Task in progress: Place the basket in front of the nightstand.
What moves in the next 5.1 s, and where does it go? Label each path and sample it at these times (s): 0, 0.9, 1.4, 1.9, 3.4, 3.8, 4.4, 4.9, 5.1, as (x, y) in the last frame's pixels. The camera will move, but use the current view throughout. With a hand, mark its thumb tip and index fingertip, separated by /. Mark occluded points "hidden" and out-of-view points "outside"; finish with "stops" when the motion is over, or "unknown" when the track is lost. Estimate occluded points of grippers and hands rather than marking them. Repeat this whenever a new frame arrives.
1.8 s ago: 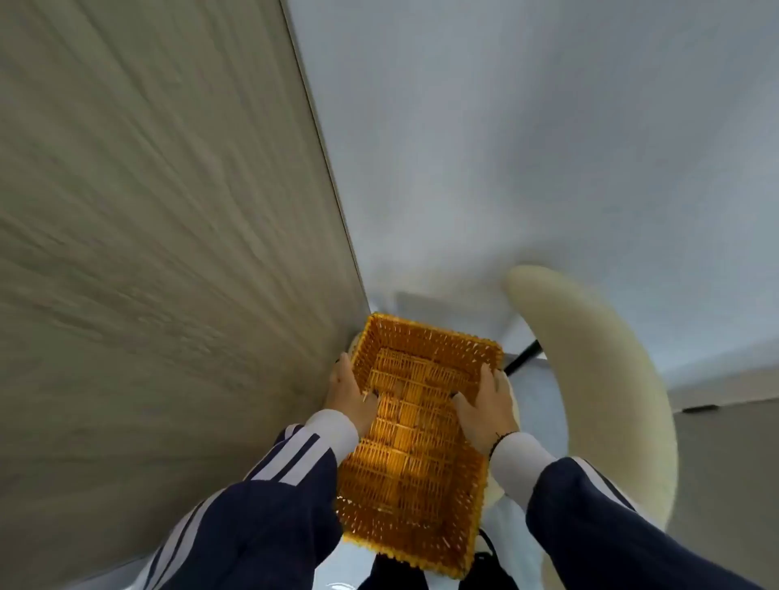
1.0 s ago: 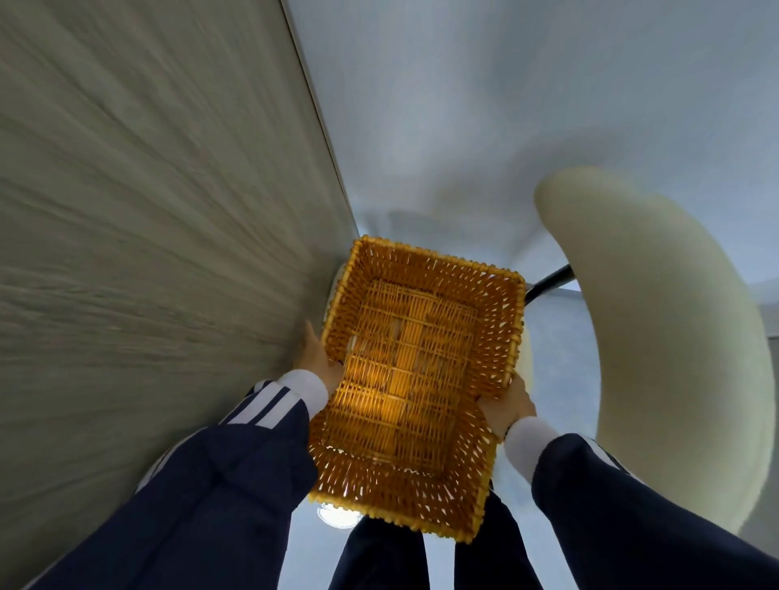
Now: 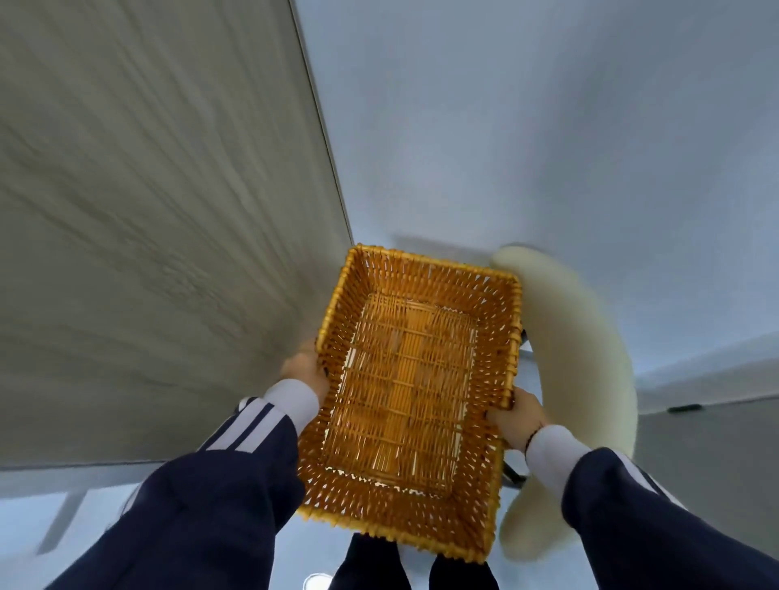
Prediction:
orange wicker basket: (404, 392) (434, 458) outside outside outside outside outside outside outside
left hand: (318, 362)/(321, 349) (275, 436)/(270, 386) outside outside unknown
right hand: (490, 412)/(484, 405) (578, 445)/(560, 433) outside outside outside outside outside outside outside

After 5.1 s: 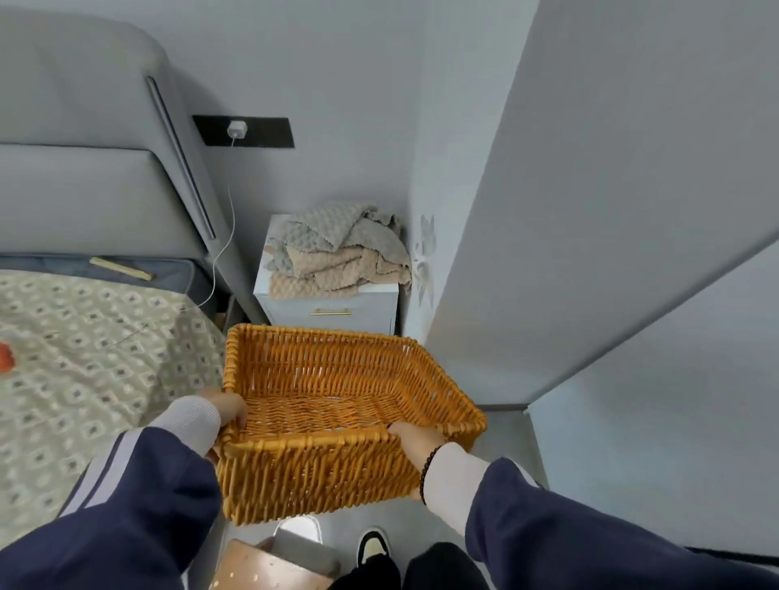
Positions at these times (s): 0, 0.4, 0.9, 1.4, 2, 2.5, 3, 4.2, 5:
orange wicker basket: (335, 416) (299, 388) (310, 377) (315, 385) (318, 420) (331, 422) (343, 416) (351, 395) (349, 401)
left hand: (237, 433)/(231, 414) (217, 393)/(204, 379) (229, 337)/(217, 330) (233, 321)/(229, 320) (246, 351)/(246, 352) (269, 372)/(268, 374) (287, 368)/(287, 373) (284, 390)/(280, 386) (283, 402)/(281, 401)
right hand: (381, 426)/(383, 433) (331, 384)/(345, 349) (352, 344)/(343, 339) (334, 338)/(329, 334) (324, 370)/(317, 371) (332, 386)/(325, 387) (339, 396)/(332, 393) (336, 410)/(333, 409) (327, 430)/(330, 426)

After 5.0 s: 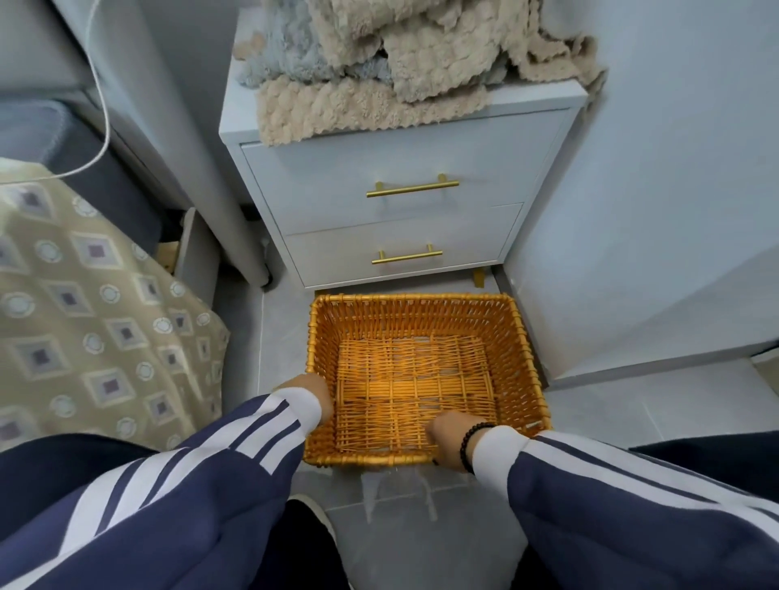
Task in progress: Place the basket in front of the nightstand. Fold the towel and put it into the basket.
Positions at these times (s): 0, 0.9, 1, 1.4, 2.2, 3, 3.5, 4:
orange wicker basket: (416, 383) (411, 353) stops
grey textured towel: outside outside outside outside outside outside outside (472, 152)
left hand: (330, 403)/(324, 401) (329, 345)/(352, 344) (324, 340)/(343, 338) (324, 308)/(353, 310) (271, 62)/(302, 57) (273, 33)/(300, 16) (378, 72)/(399, 85) (456, 137)/(460, 88)
right hand: (439, 452)/(438, 441) (551, 360)/(539, 374) (557, 351)/(547, 369) (622, 327)/(591, 334) outside outside outside (493, 23)/outside

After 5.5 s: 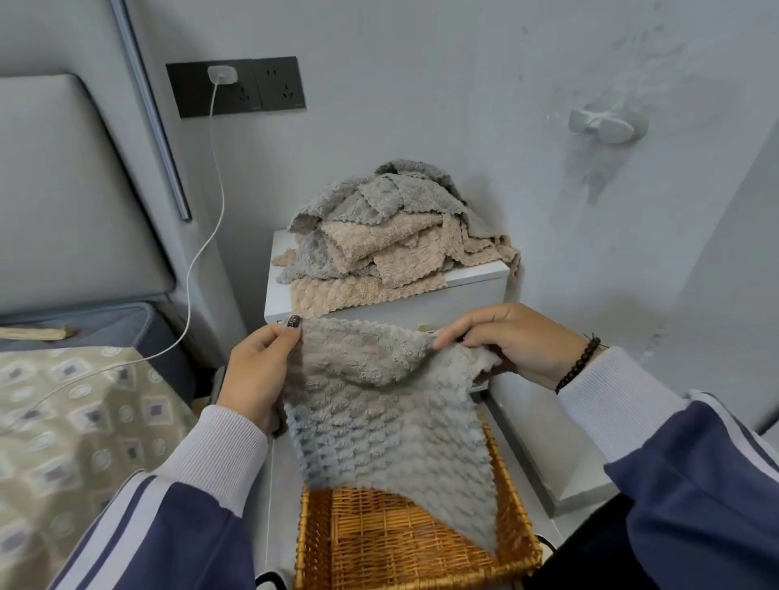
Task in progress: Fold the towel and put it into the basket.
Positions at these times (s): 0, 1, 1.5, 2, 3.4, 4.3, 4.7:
grey textured towel: (392, 414) (383, 418) (405, 413) (407, 414) (411, 370) (379, 413) (362, 387)
left hand: (295, 328)/(310, 336) (344, 327)/(360, 335) (374, 335)/(396, 334) (401, 368)/(405, 330) (359, 347)/(365, 338) (356, 328)/(359, 340) (279, 300)/(286, 308)
right hand: (461, 339)/(435, 351) (399, 349)/(390, 349) (391, 327)/(394, 336) (391, 325)/(410, 343) (431, 319)/(440, 281) (383, 427)/(374, 386) (408, 395)/(401, 386)

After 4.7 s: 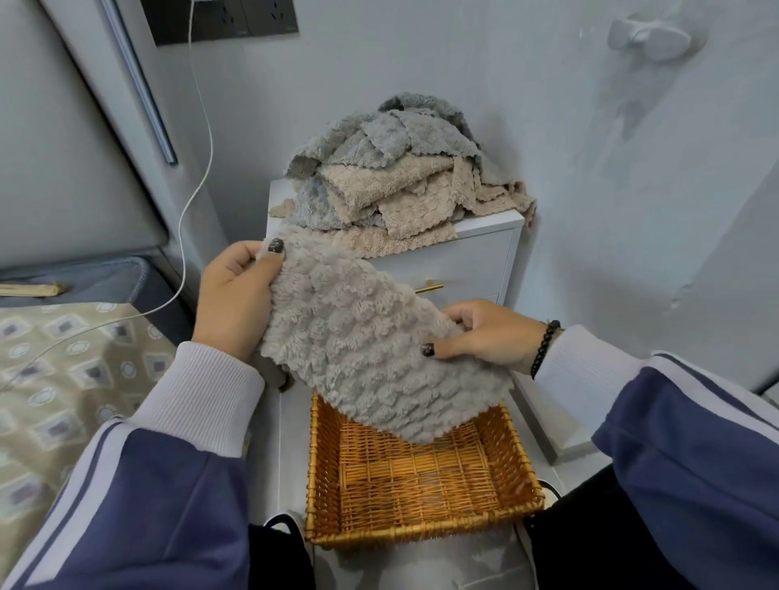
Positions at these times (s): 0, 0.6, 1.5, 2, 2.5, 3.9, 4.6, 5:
grey textured towel: (371, 341) (401, 325) (404, 325) (374, 333) (384, 342) (409, 317) (418, 335) (408, 316)
left hand: (278, 247)/(287, 255) (287, 291)/(274, 242) (353, 305)/(333, 233) (353, 302)/(338, 253) (369, 307)/(352, 264) (357, 296)/(335, 265) (391, 308)/(405, 308) (373, 291)/(384, 288)
right hand: (420, 349)/(413, 339) (492, 295)/(479, 295) (444, 253)/(449, 272) (366, 287)/(369, 268) (392, 294)/(379, 277) (430, 311)/(429, 287) (462, 285)/(452, 294) (433, 311)/(421, 302)

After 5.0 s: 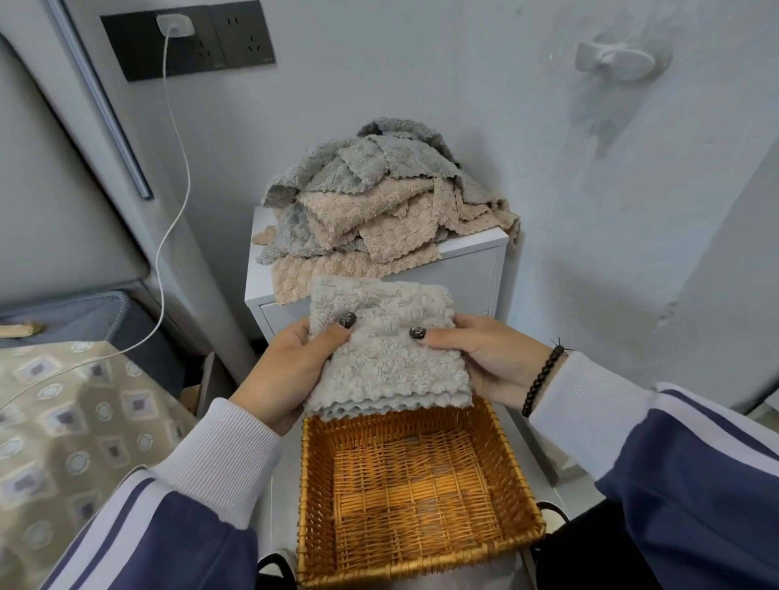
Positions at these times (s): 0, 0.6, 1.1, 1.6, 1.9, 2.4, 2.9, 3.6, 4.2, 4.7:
grey textured towel: (387, 348) (406, 337) (415, 355) (425, 395) (426, 411) (433, 428) (438, 431) (461, 439) (476, 442) (474, 443)
left hand: (349, 324)/(362, 319) (361, 366)/(365, 307) (335, 358)/(371, 336) (403, 411)/(388, 345) (400, 413)/(385, 376) (415, 432)/(406, 429) (426, 425)/(427, 426) (456, 429)/(459, 432) (472, 429)/(474, 431) (465, 419)/(464, 426)
right hand: (412, 343)/(401, 331) (453, 349)/(425, 318) (491, 331)/(445, 332) (449, 426)/(443, 364) (444, 440)/(440, 406) (439, 447)/(450, 439) (435, 458)/(438, 446) (458, 461)/(463, 455) (472, 479)/(464, 473) (468, 477)/(467, 478)

